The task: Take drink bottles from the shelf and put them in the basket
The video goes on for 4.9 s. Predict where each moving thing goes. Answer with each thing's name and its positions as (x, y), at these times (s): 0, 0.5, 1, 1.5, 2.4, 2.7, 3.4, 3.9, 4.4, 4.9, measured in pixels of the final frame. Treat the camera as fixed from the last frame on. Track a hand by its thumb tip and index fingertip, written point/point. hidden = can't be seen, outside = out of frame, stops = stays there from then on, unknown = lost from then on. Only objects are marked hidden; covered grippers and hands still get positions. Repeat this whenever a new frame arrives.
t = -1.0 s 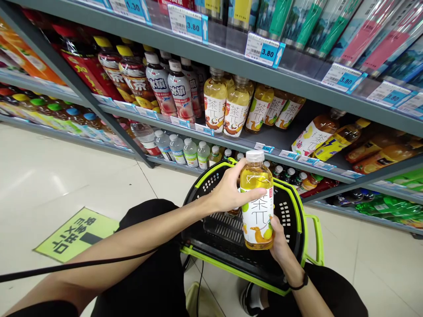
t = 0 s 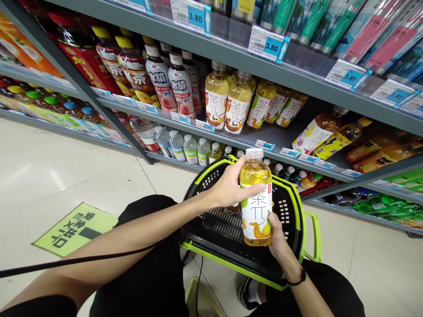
left hand: (265, 189)/(260, 168) (266, 188)/(259, 167) (265, 188)/(258, 168) (260, 185)/(258, 166) (255, 188)/(259, 169) (255, 189)/(260, 168) (255, 187)/(261, 159) (255, 186)/(261, 160) (257, 189)/(262, 169) (260, 200)/(263, 173)
right hand: (267, 213)/(253, 205) (266, 213)/(254, 207) (266, 212)/(253, 206) (265, 211)/(251, 209) (270, 208)/(248, 208) (271, 207)/(245, 211) (274, 205)/(245, 215) (276, 205)/(244, 216) (271, 210)/(242, 210) (261, 220)/(249, 209)

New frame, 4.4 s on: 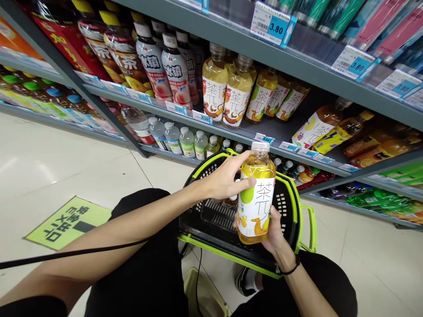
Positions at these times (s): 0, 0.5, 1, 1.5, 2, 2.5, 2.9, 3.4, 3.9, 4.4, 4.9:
yellow tea bottle with green-fruit label: (255, 195) (252, 195) (251, 196) (247, 196) (243, 207) (247, 189) (245, 186) (258, 189) (260, 190) (260, 216) (240, 226)
left hand: (258, 182)/(263, 162) (261, 193)/(264, 165) (262, 207)/(266, 173) (264, 193)/(264, 164) (257, 155)/(261, 162) (246, 143)/(247, 153) (243, 137)/(248, 148) (241, 135)/(254, 145) (250, 153)/(256, 150) (259, 212)/(257, 196) (233, 229)/(236, 218)
right hand: (271, 203)/(242, 204) (261, 213)/(248, 202) (260, 220)/(253, 202) (260, 214)/(250, 202) (266, 201)/(232, 217) (267, 197)/(246, 201) (257, 212)/(265, 193) (268, 209)/(287, 199) (255, 215)/(267, 192) (257, 221)/(259, 202) (264, 223)/(266, 218)

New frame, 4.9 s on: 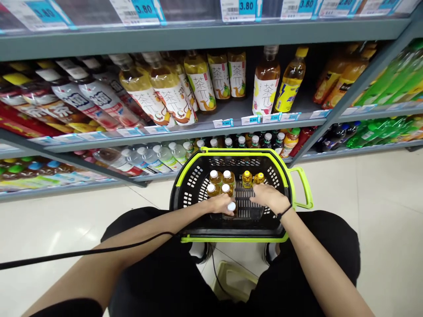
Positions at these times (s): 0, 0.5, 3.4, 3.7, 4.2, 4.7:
yellow tea bottle with green-fruit label: (229, 210) (215, 207) (211, 205) stops
yellow tea bottle with green-fruit label: (200, 83) (200, 83) (204, 90) (215, 85) (229, 95) (229, 153)
left hand: (233, 215)/(234, 205) (215, 211)/(218, 200) (217, 80)/(208, 67) (225, 92)/(226, 74) (235, 104)/(246, 89) (222, 124)/(202, 93)
right hand: (252, 199)/(255, 194) (249, 199)/(251, 195) (239, 202)/(239, 198) (239, 204)/(239, 199) (240, 200)/(240, 197) (247, 155)/(231, 165)

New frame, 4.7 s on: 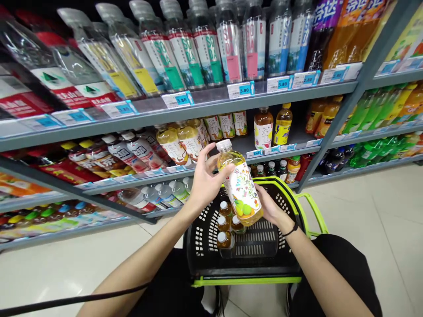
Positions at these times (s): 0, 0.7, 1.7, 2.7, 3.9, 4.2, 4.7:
yellow tea bottle with green-fruit label: (239, 185) (227, 204) (224, 206) (225, 210) (227, 214) (216, 215) (219, 215)
left hand: (234, 166)/(218, 145) (199, 182)/(213, 167) (220, 199)/(221, 179) (221, 202)/(220, 183) (205, 184)/(219, 178) (205, 181)/(216, 178) (209, 181)/(218, 185)
right hand: (255, 185)/(241, 195) (246, 204)/(232, 220) (229, 234)/(232, 214) (231, 233)/(230, 219) (244, 207)/(223, 233) (223, 242)/(223, 220) (229, 226)/(227, 219)

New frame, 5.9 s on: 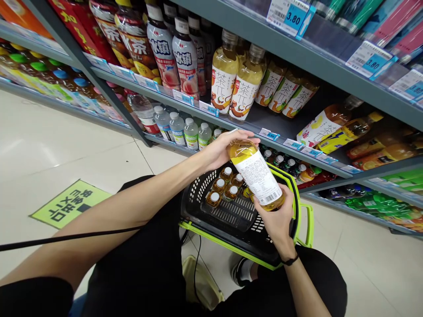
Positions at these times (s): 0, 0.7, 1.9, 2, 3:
yellow tea bottle with green-fruit label: (255, 173) (254, 176) (239, 209) (237, 209) (228, 212)
left hand: (249, 136)/(253, 136) (256, 147)/(254, 149) (240, 214)/(238, 208) (237, 214)/(236, 209) (232, 199)/(237, 192)
right hand: (257, 198)/(277, 184) (268, 191)/(248, 197) (251, 210)/(252, 208) (250, 211)/(251, 208) (235, 216)/(235, 212)

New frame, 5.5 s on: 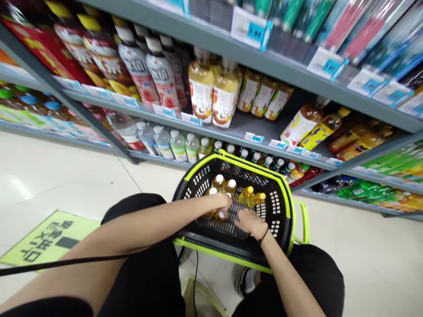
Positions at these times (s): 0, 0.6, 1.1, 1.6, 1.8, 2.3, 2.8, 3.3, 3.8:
pale tea bottle with orange-brown patterned label: (225, 94) (225, 94) (228, 101) (237, 104) (241, 102) (250, 126) (259, 91) (247, 182) (243, 200)
left hand: (240, 205)/(232, 202) (227, 148)/(229, 149) (233, 94)/(223, 72) (244, 98)/(231, 73) (247, 107)/(238, 76) (251, 134)/(253, 114) (266, 98)/(242, 62) (254, 161)/(243, 159) (255, 183)/(250, 160)
right hand: (236, 220)/(239, 217) (236, 220)/(236, 219) (233, 221)/(234, 218) (237, 222)/(235, 218) (239, 223)/(237, 220) (240, 223)/(239, 219) (254, 191)/(248, 190) (242, 198)/(239, 184) (252, 206)/(221, 205)

